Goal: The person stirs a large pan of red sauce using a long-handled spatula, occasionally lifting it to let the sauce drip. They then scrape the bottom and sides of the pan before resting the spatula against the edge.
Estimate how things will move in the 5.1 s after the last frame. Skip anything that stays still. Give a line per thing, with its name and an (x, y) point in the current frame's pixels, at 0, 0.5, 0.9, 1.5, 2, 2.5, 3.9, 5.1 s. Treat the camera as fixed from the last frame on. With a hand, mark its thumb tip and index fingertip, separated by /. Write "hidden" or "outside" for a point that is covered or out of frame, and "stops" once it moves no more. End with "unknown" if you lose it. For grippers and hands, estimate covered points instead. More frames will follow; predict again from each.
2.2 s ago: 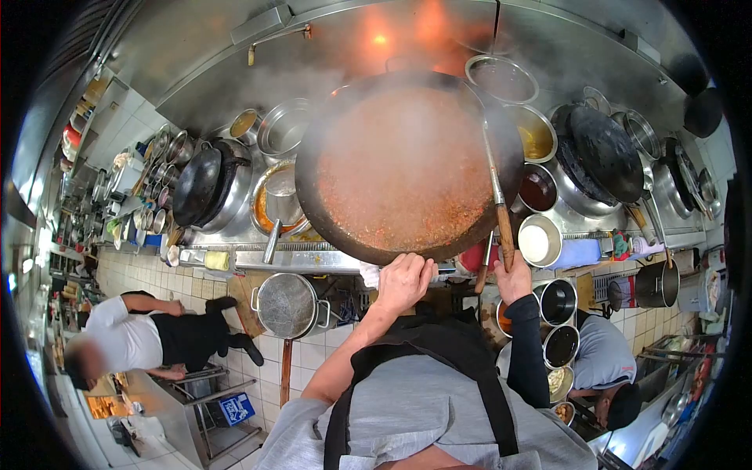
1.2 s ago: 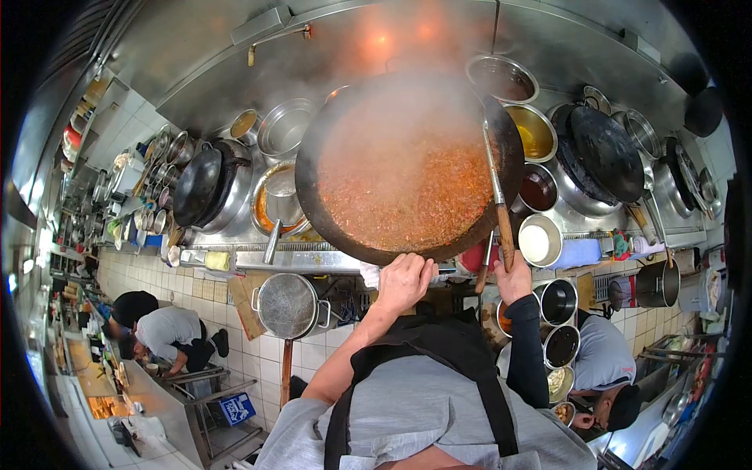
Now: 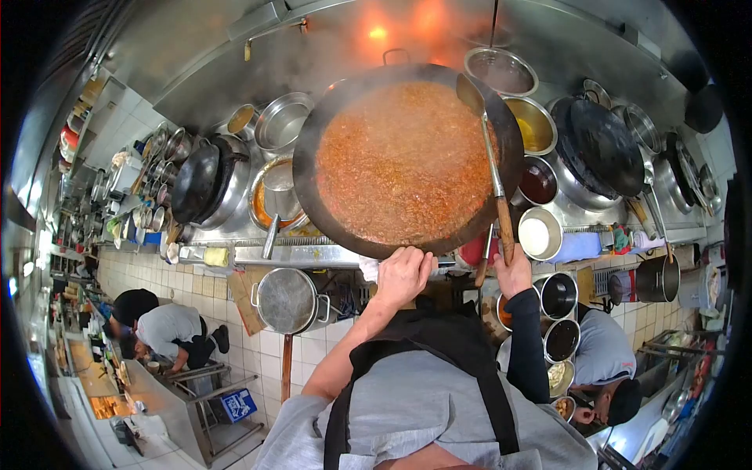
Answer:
long metal spatula with wooden handle: (495, 170) (494, 170) (494, 169) (495, 170) (494, 172) (514, 232) (469, 158) (415, 191)
right hand: (498, 255)/(508, 253) (497, 256)/(507, 253) (497, 256)/(507, 253) (498, 255)/(508, 254) (511, 251)/(518, 252) (599, 294)/(594, 265) (512, 205)/(511, 192) (453, 230)/(455, 213)

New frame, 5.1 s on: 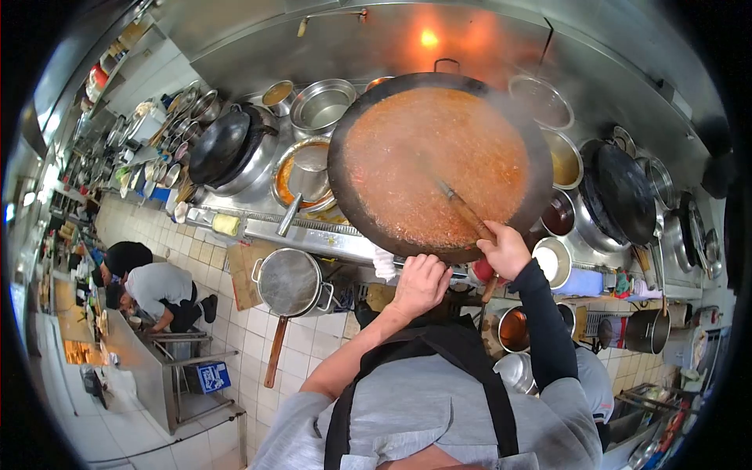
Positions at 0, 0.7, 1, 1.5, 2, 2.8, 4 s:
long metal spatula with wooden handle: (452, 197) (433, 216) (428, 216) (420, 209) (410, 197) (419, 208) (410, 175)
right hand: (482, 242)/(484, 226) (485, 251)/(465, 255) (482, 252)/(460, 256) (469, 253)/(461, 258) (463, 244)/(468, 253) (476, 254)/(481, 265) (481, 212)/(484, 206)

